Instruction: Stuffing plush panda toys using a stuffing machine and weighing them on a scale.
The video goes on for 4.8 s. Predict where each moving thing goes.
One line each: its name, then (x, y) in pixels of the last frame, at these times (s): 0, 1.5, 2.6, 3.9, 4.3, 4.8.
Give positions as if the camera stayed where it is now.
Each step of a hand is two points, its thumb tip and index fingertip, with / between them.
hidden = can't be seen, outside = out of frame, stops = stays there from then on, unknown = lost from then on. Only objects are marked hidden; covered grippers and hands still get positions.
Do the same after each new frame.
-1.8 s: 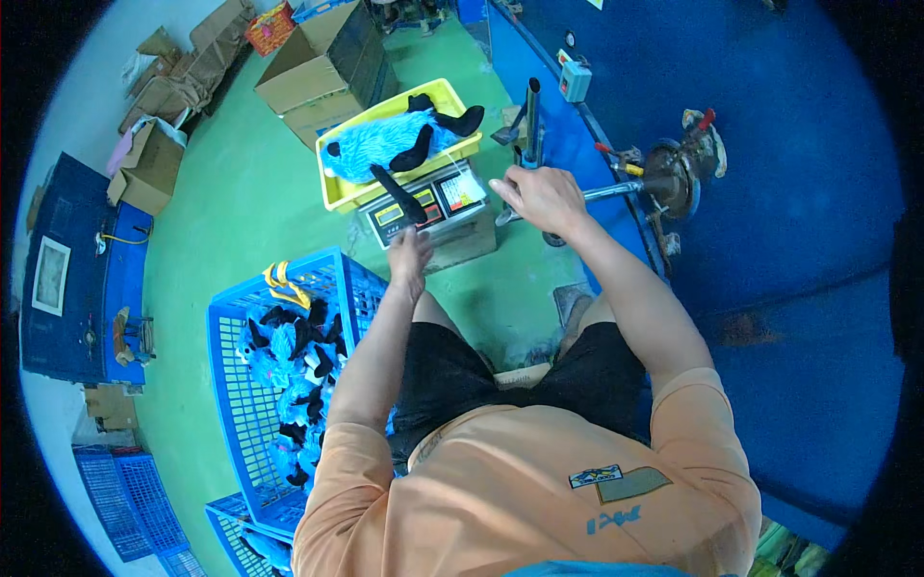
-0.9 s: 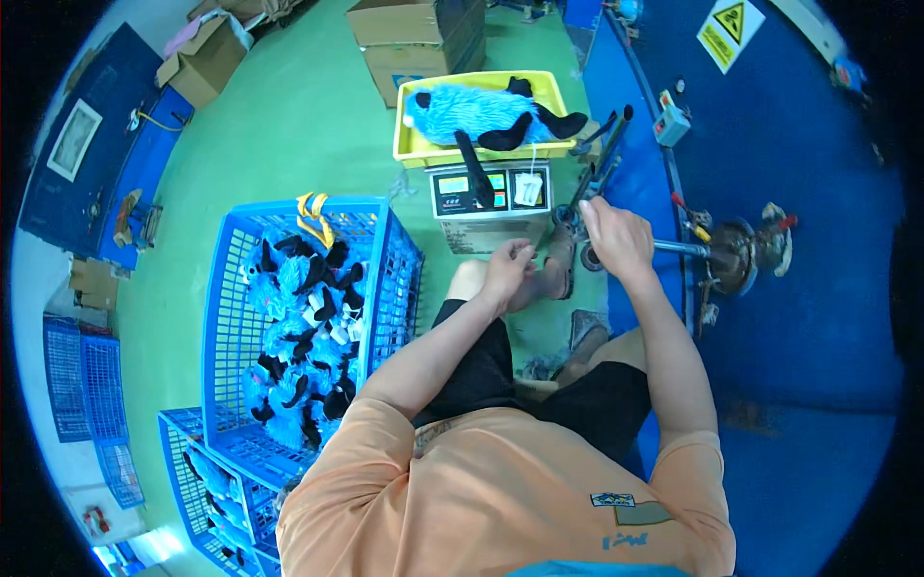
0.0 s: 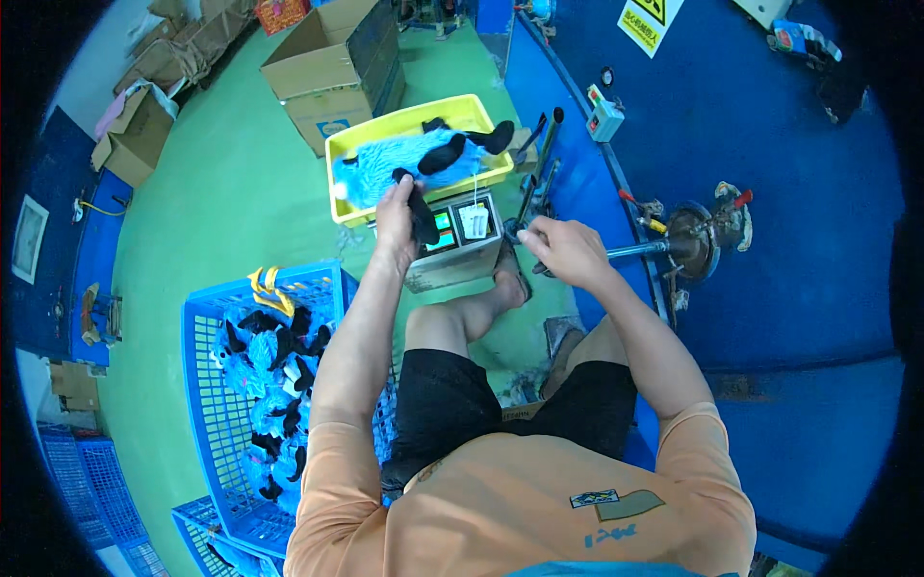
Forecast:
blue furry plush toy with black limbs: (404, 163) (405, 162) (404, 161) outside (232, 554) (232, 554)
left hand: (412, 178)/(424, 186) (439, 302)/(442, 298) (402, 157)/(411, 175) (211, 572)/(210, 573) (292, 446)/(293, 451) (330, 388)/(326, 389)
right hand: (526, 238)/(541, 242) (505, 151)/(505, 149) (566, 217)/(573, 223) (581, 200)/(588, 203) (593, 201)/(603, 212) (608, 216)/(611, 226)

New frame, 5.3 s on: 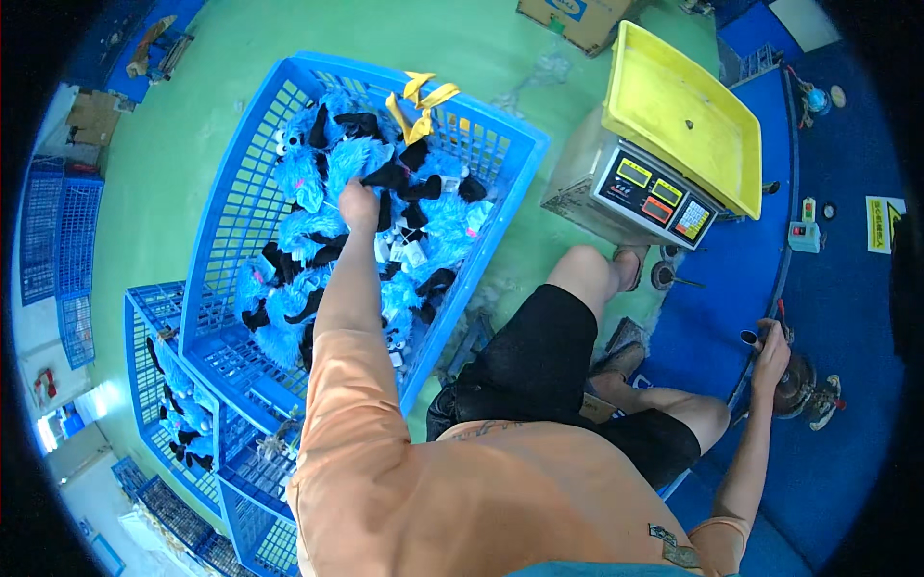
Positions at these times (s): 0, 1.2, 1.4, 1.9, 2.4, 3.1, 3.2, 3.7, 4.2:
blue furry plush toy with black limbs: (358, 166) (693, 351) (719, 328) (756, 355) (767, 328) (783, 373) (780, 371) (771, 372) (770, 369)
left hand: (367, 188)/(362, 179) (700, 242)/(705, 233) (704, 243)/(709, 236) (691, 316)/(709, 282) (729, 313)/(734, 266) (706, 306)/(714, 293) (697, 292)/(707, 273) (718, 321)/(726, 296) (720, 303)/(719, 297)
right hand: (776, 326)/(759, 327) (699, 308)/(680, 305) (725, 318)/(714, 315) (778, 374)/(792, 366) (766, 322)/(774, 313) (748, 331)/(767, 314) (717, 324)/(736, 304) (736, 336)/(745, 322) (721, 323)/(728, 307)

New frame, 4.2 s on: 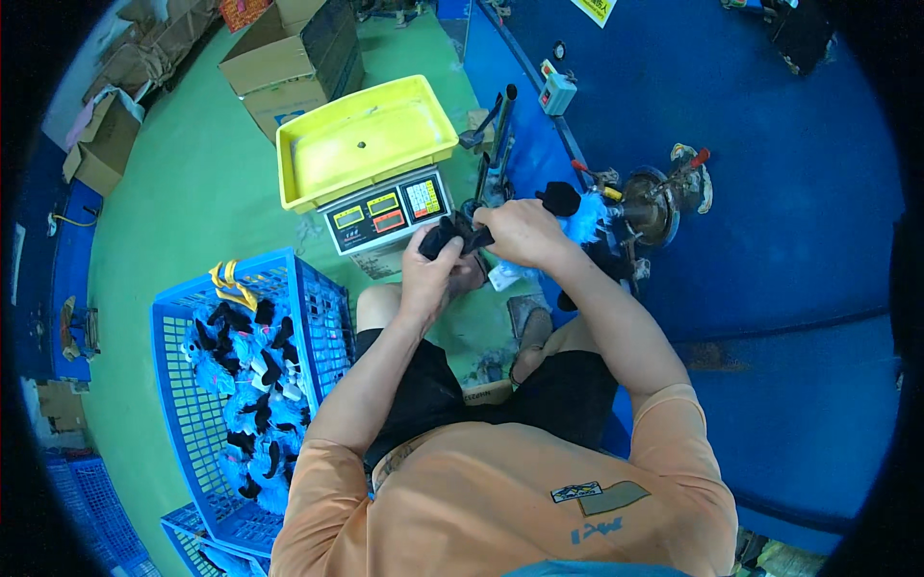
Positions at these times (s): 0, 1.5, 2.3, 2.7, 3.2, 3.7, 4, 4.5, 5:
blue furry plush toy with black limbs: (560, 226) (568, 224) (577, 225) (589, 221) (596, 222) (578, 224) (557, 229) (538, 227) (527, 233)
left hand: (454, 236)/(452, 233) (475, 232)/(474, 227) (466, 250)/(468, 249) (495, 247)/(501, 244) (481, 232)/(487, 231) (462, 237)/(463, 233) (419, 259)/(418, 254) (407, 287)/(440, 283) (479, 234)/(474, 210)
right hand: (497, 242)/(493, 225) (531, 233)/(530, 223) (537, 233)/(532, 218) (556, 228)/(551, 216) (560, 226)/(555, 213) (535, 231)/(535, 218) (501, 238)/(502, 225) (475, 244)/(468, 226) (562, 232)/(559, 215)

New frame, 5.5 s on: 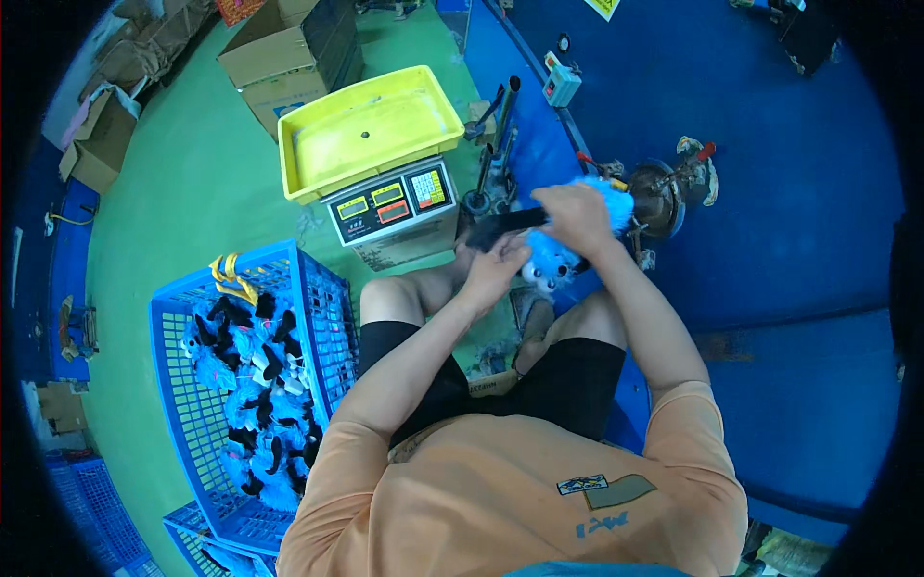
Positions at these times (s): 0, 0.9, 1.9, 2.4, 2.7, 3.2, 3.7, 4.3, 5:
blue furry plush toy with black limbs: (572, 231) (571, 228) (519, 219) (540, 219) (535, 215) (537, 216) (531, 219) (552, 219) (518, 222)
left hand: (522, 250)/(527, 242) (465, 228)/(471, 230) (460, 234)/(449, 206) (503, 224)/(488, 204) (509, 221)/(490, 199) (492, 217)/(486, 205) (460, 207)/(466, 191) (506, 224)/(488, 196) (469, 240)/(447, 211)
right hand: (535, 219)/(541, 202) (527, 228)/(537, 209) (516, 164)/(535, 186) (523, 239)/(535, 187) (536, 218)/(539, 185) (538, 219)/(539, 198) (521, 218)/(528, 205) (546, 181)/(563, 191) (518, 186)/(533, 195)

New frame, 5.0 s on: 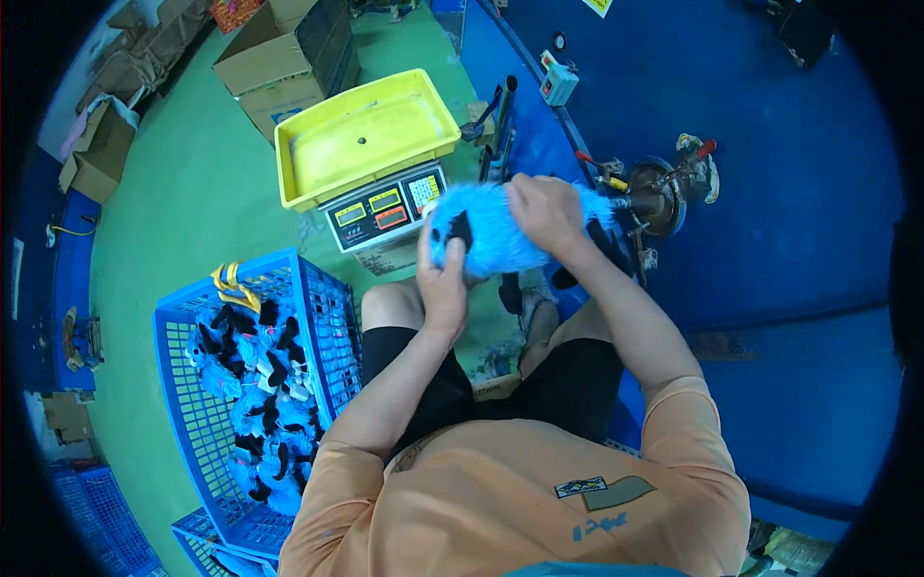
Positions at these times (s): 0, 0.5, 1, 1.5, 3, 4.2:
blue furry plush toy with black limbs: (513, 225) (525, 227) (528, 226) (544, 217) (527, 222) (471, 229)
left hand: (463, 246)/(440, 217) (493, 248)/(470, 223) (471, 247)/(456, 227) (493, 231)/(478, 210) (486, 241)/(464, 219) (473, 259)/(458, 242)
right hand: (511, 188)/(526, 197) (542, 180)/(555, 193) (525, 185)/(537, 194) (555, 176)/(567, 188) (540, 184)/(553, 191) (479, 192)/(494, 195)

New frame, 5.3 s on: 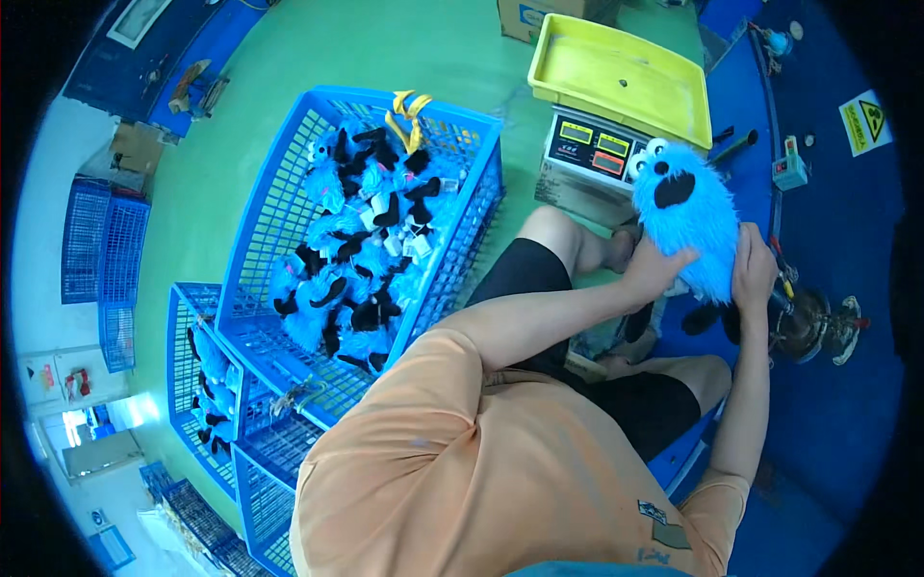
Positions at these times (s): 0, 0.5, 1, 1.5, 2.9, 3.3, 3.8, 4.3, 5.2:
blue furry plush toy with black limbs: (693, 225) (660, 219) (649, 231) (657, 212) (579, 29) (594, 77) (594, 77) (594, 77) (291, 140)
left hand: (691, 247)/(683, 220) (663, 252)/(656, 248) (657, 261)/(650, 257) (663, 243)/(659, 239) (573, 36)/(585, 55) (554, 129)/(567, 145) (552, 202)/(549, 196) (550, 98)/(549, 113) (230, 181)/(254, 176)
right hand: (741, 229)/(734, 230) (724, 230)/(724, 234) (721, 228)/(721, 231) (722, 224)/(721, 227) (728, 219)/(725, 236) (759, 228)/(751, 249) (758, 229)/(752, 249) (765, 237)/(755, 253) (762, 250)/(766, 241)

